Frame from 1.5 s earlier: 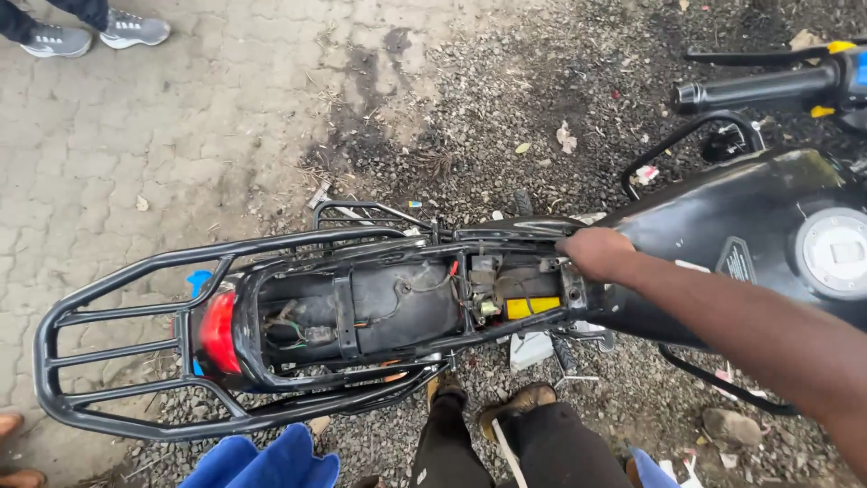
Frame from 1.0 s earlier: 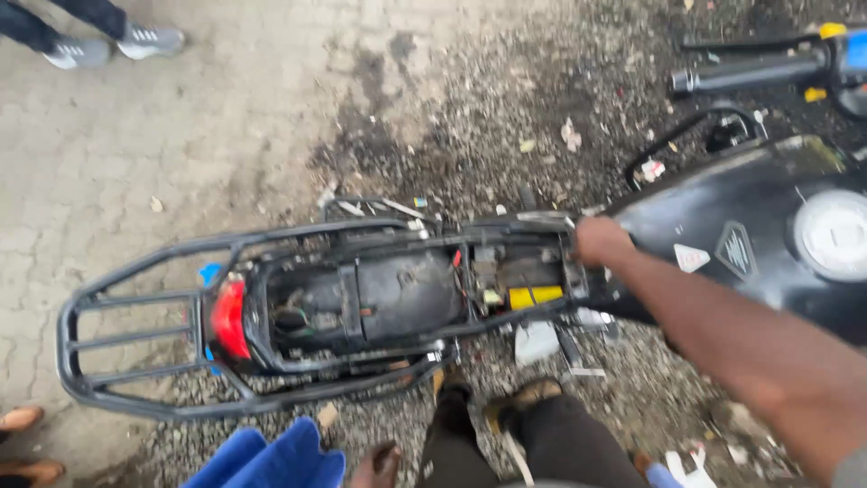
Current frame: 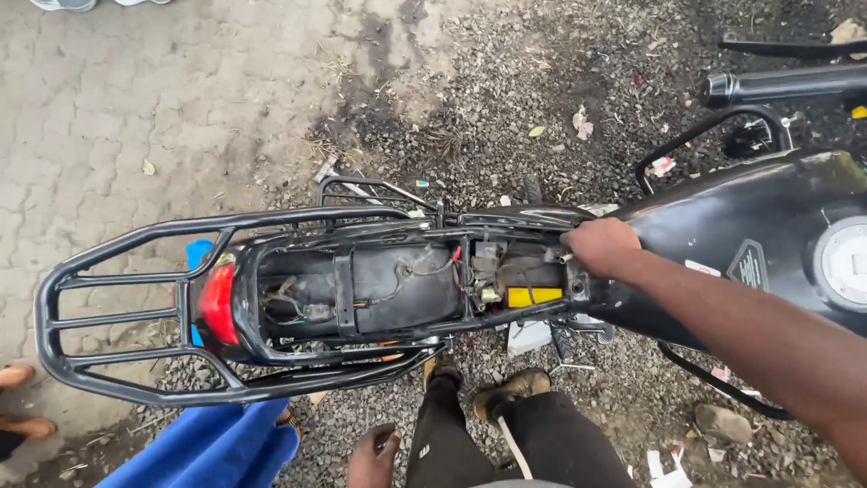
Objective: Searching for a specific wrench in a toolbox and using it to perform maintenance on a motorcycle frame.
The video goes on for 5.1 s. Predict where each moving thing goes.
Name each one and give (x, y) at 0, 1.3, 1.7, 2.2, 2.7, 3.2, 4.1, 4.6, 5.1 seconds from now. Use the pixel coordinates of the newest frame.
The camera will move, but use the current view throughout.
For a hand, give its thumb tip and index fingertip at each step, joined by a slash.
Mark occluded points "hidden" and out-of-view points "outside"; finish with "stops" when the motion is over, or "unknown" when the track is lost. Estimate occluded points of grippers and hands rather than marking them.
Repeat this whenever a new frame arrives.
small L-shaped socket wrench: (566, 256) (565, 264) (566, 257) (578, 232) (557, 258) (553, 253) (566, 280) hidden hidden
left hand: (397, 432)/(394, 429) (394, 443)/(392, 441) (392, 419)/(390, 415) (388, 446)/(384, 446) (374, 468)/(370, 463) (396, 432)/(393, 431) (460, 405)/(456, 399) (574, 297)/(565, 298) (572, 302)/(565, 302)
right hand: (582, 249)/(583, 253) (571, 251)/(584, 259) (583, 251)/(582, 254) (590, 249)/(588, 241) (568, 258)/(574, 258) (570, 264)/(574, 258) (575, 271)/(565, 263) unknown

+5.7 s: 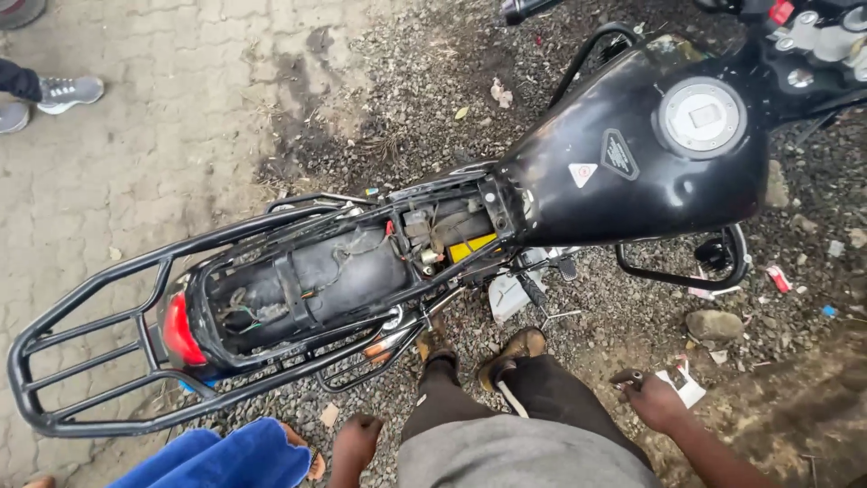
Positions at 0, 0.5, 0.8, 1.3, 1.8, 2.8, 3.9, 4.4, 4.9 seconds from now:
small L-shaped socket wrench: (627, 382) (557, 345) (581, 376) (590, 398) (606, 409) outside outside outside outside
left hand: (382, 415)/(377, 425) (363, 345)/(361, 341) (357, 340)/(353, 335) (371, 357)/(369, 353) (374, 372)/(369, 366) (469, 371)/(461, 369) (560, 351)/(538, 345) unknown
right hand: (625, 385)/(612, 384) (554, 349)/(546, 355) (577, 379)/(570, 385) (577, 402)/(582, 412) (596, 417)/(600, 426) outside outside outside outside

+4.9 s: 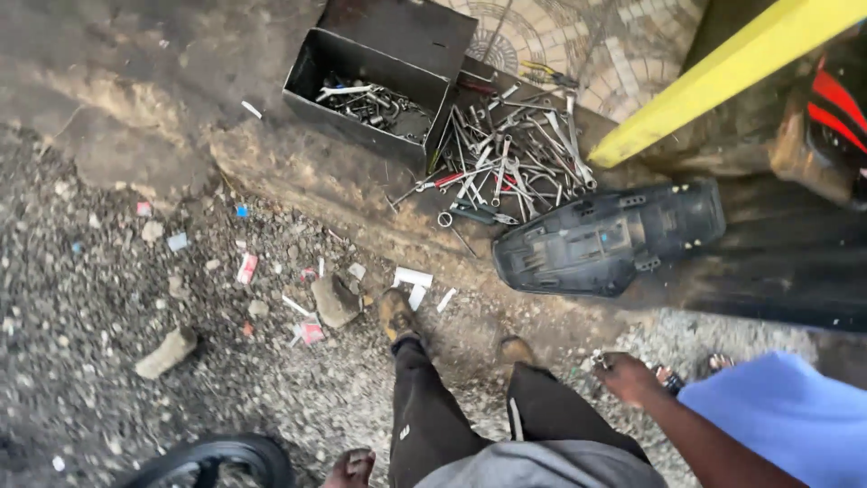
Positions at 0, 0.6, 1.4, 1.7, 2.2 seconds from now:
small L-shaped socket wrench: (601, 362) (531, 354) (512, 295) (435, 258) (253, 190)
left hand: (372, 455)/(369, 458) (281, 361)/(284, 361) (269, 329)/(271, 332) (175, 255)/(165, 257) (190, 186)/(210, 172)
right hand: (593, 369)/(604, 363) (516, 353)/(532, 359) (500, 290)/(514, 293) (423, 254)/(433, 269) (244, 197)/(242, 199)

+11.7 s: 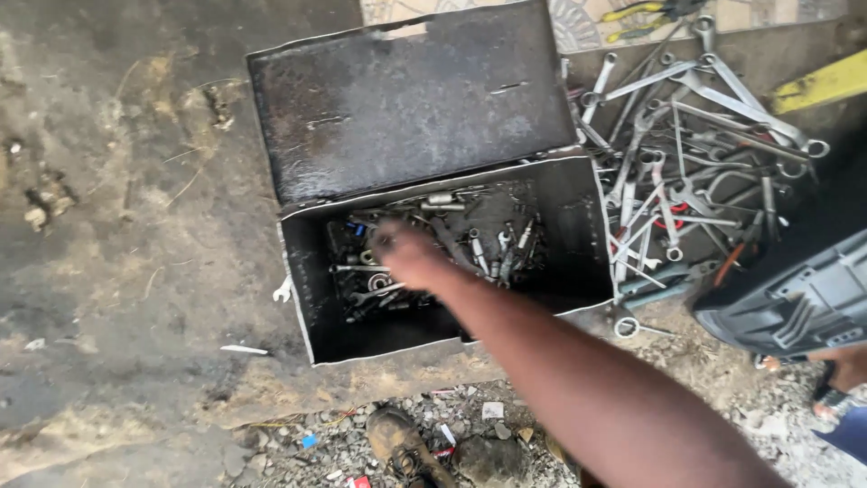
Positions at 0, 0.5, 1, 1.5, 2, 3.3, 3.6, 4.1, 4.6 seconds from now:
small L-shaped socket wrench: hidden hidden hidden (491, 394) (453, 325) (427, 288) (429, 285) (428, 291) (424, 299)
right hand: (378, 258)/(374, 254) (442, 472)/(439, 455) outside (568, 423)/(560, 410) (555, 248)/(543, 243) (513, 280)/(498, 280) (500, 280)/(492, 281) (531, 262)/(515, 258) (524, 280)/(541, 297)

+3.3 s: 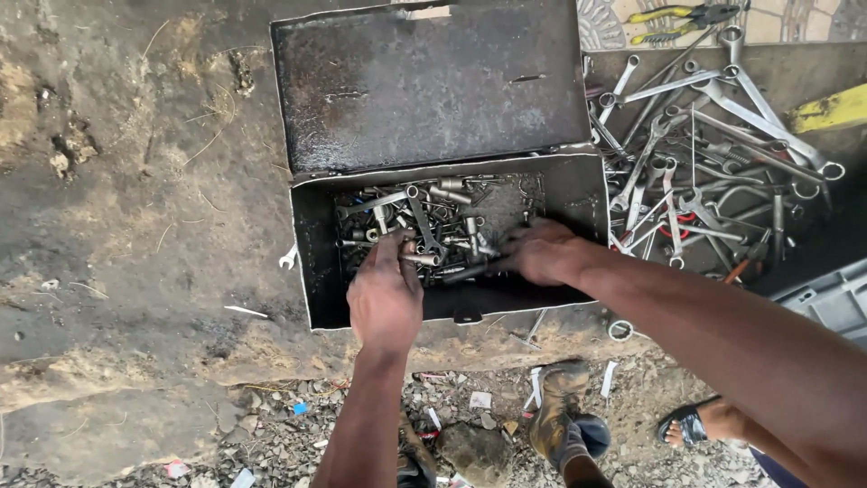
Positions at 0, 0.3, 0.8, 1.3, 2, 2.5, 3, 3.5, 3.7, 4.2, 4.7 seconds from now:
small L-shaped socket wrench: (419, 258) (421, 255) (419, 260) (415, 268) (409, 267) (406, 267) (407, 265) (396, 272) stops
left hand: (406, 251)/(411, 240) (408, 251)/(413, 241) (407, 251)/(410, 243) (400, 256)/(402, 249) (401, 253)/(402, 243) (398, 257)/(398, 247) (395, 257)/(395, 248) (387, 264)/(388, 258) stops
right hand: (505, 262)/(492, 262) (493, 262)/(486, 263) (526, 246)/(511, 242) (515, 261)/(530, 279) (509, 252)/(529, 286) (510, 255)/(528, 283) (513, 257)/(530, 283) (485, 250)/(483, 248) (438, 259)/(416, 259) (515, 256)/(508, 253) (488, 237)/(480, 236)

